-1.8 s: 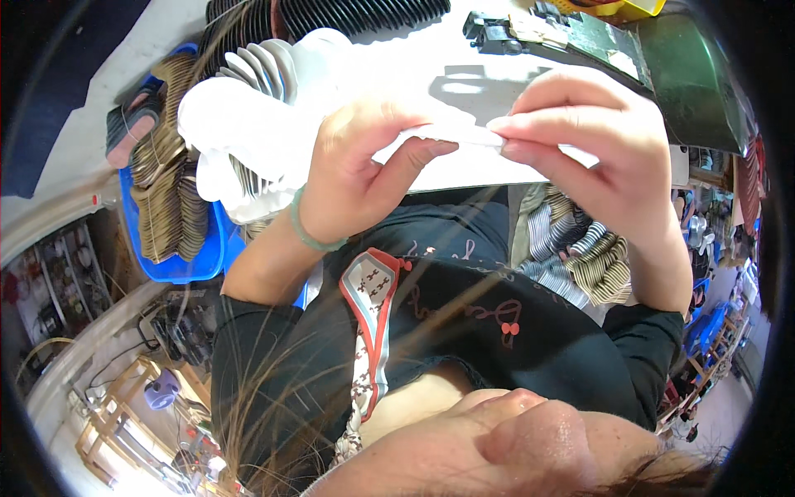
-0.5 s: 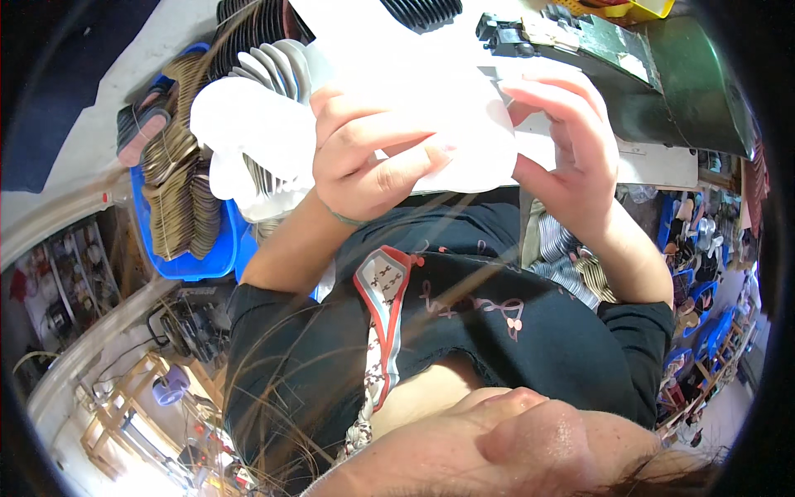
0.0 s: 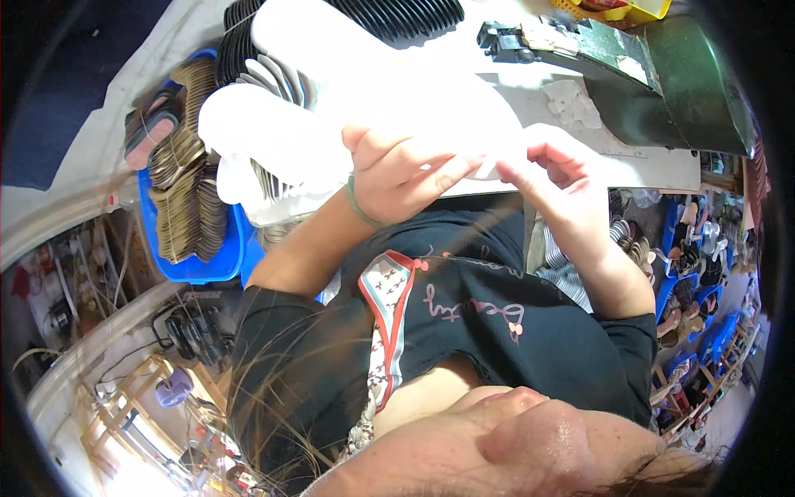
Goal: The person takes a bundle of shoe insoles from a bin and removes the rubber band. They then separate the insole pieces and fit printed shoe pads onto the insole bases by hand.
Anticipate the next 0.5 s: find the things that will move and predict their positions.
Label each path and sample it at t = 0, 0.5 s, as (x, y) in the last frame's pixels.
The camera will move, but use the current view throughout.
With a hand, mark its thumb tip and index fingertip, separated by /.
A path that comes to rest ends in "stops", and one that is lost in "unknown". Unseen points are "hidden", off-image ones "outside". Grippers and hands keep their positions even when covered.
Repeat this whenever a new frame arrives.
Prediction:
white-covered shoe insole: (391, 87) (423, 99)
left hand: (457, 167)/(473, 160) (440, 138)/(419, 105)
right hand: (502, 173)/(509, 163) (556, 156)/(552, 158)

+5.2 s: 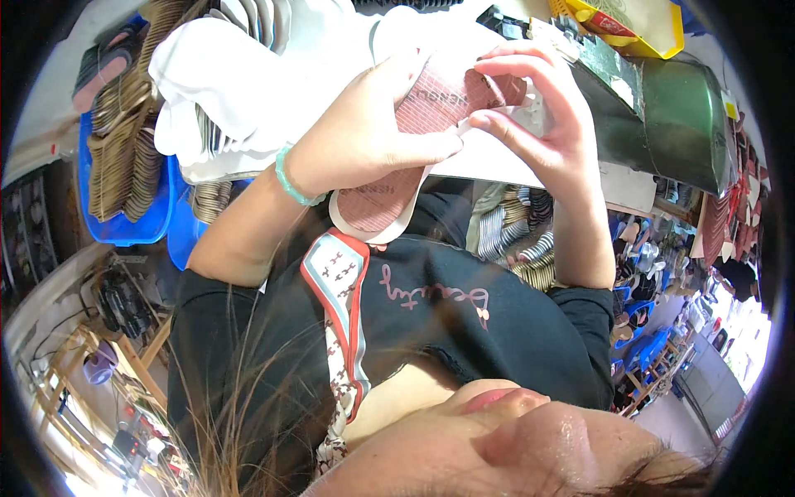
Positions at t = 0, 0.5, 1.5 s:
pink insole with white cover: (420, 124) (422, 123) (471, 17)
left hand: (450, 145)/(456, 83) (451, 125)/(461, 69) (498, 4)/outside
right hand: (480, 116)/(493, 71) (470, 121)/(467, 106) (487, 73)/(471, 67)

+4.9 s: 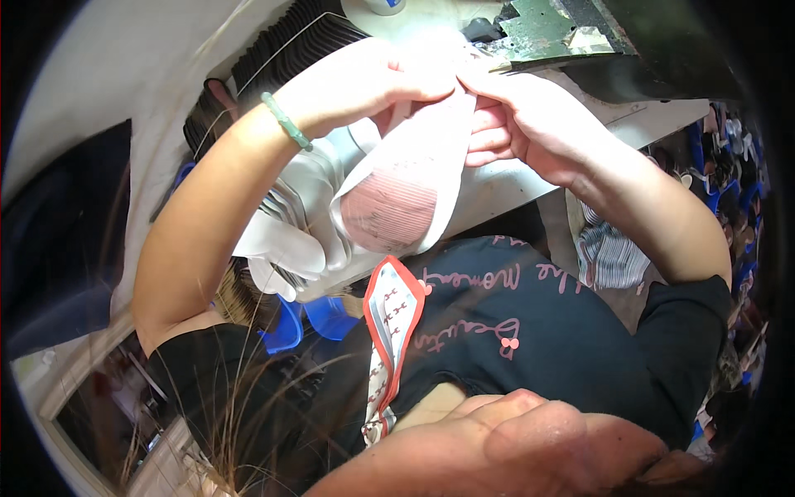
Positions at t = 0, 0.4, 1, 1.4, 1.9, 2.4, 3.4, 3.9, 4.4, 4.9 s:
pink insole with white cover: (420, 143) (500, 137) (451, 87) (446, 76) (455, 87) (432, 68) (445, 143) (465, 134) (460, 116) (476, 91)
left hand: (450, 89)/(420, 116) (470, 83)/(436, 128) (419, 19)/(418, 13) (419, 13)/(420, 6) (454, 45)/(456, 28) (429, 56)/(446, 37) (453, 127)/(436, 108) (440, 110)/(429, 131) (421, 84)/(404, 119) (395, 43)/(396, 65)
right hand: (463, 78)/(444, 112) (524, 146)/(504, 138) (492, 108)/(480, 99) (490, 129)/(479, 126) (505, 87)/(482, 79) (489, 95)/(451, 105) (478, 133)/(464, 147) (509, 157)/(493, 163) (525, 145)/(508, 143) (523, 126)/(511, 103)

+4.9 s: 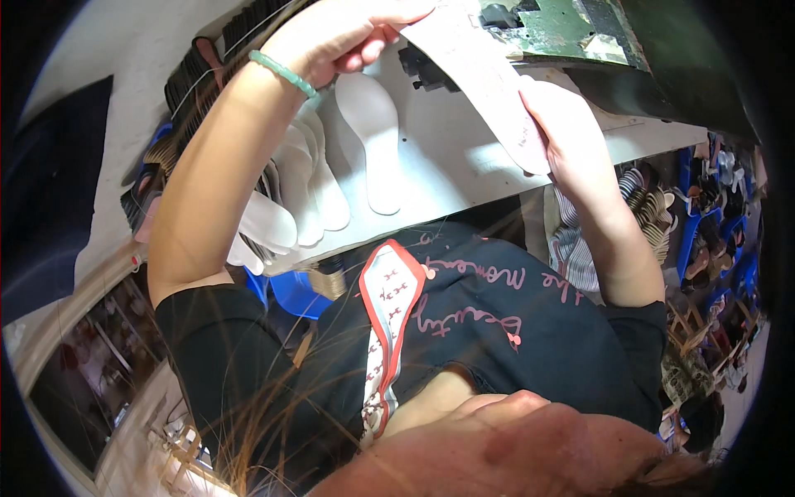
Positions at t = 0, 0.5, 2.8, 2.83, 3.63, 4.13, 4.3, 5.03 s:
pink insole with white cover: (478, 75) (395, 125) (398, 185) stops
pink insole with white cover: hidden hidden (282, 177) (288, 168) (468, 105) (437, 95) (438, 87) (432, 83)
left hand: (401, 16)/(398, 39) (332, 42)/(372, 54) (330, 219)/(317, 190) (341, 236)/(337, 208) (428, 89)/(438, 66) (424, 76)/(425, 60) (464, 109)/(419, 50) (452, 92)/(399, 45)
right hand: (521, 117)/(511, 93) (453, 130)/(409, 131) (419, 109)/(401, 92) (421, 104)/(390, 106) (493, 95)/(466, 66) (462, 108)/(454, 92) (460, 94)/(456, 85) (458, 115)/(454, 108)

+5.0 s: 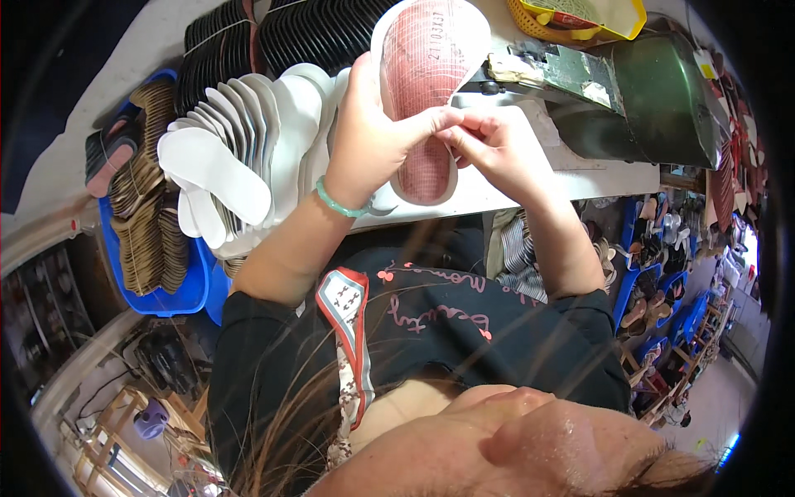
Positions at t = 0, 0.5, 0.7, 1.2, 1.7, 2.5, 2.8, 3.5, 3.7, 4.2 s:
pink insole with white cover: (425, 102) (437, 96) (440, 100) (439, 92) (448, 81) (489, 85) (487, 84) (467, 60) (467, 51) (449, 41)
left hand: (444, 111)/(409, 61) (455, 112)/(425, 63) (453, 97)/(424, 50) (468, 89)/(408, 25) (468, 49)/(408, 3) (482, 38)/(484, 38) (480, 34)/(483, 30) (481, 64)/(478, 48) (485, 60)/(477, 45) (467, 49)/(456, 40)
right hand: (440, 136)/(434, 131) (463, 87)/(463, 90) (464, 84)/(460, 86) (444, 133)/(447, 136) (469, 129)/(457, 122) (526, 119)/(511, 100) (521, 127)/(494, 122) (513, 85)/(484, 81) (488, 84)/(444, 79) (486, 61)/(435, 44)

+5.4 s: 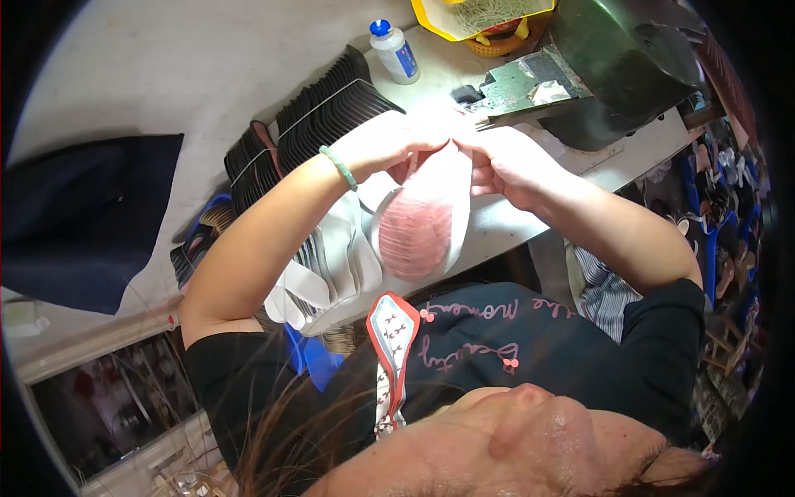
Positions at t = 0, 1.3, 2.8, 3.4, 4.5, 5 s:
pink insole with white cover: (432, 180) (442, 131) (401, 135) (458, 183) (429, 160) (436, 135)
left hand: (447, 143)/(427, 162) (435, 100)/(395, 77) (415, 116)/(404, 125) (436, 146)/(437, 159) (386, 122)/(379, 154) (380, 94)/(384, 114)
right hand: (457, 131)/(449, 153) (475, 179)/(471, 185) (447, 130)/(419, 133) (482, 157)/(471, 171) (481, 176)/(467, 192) (470, 150)/(466, 172)

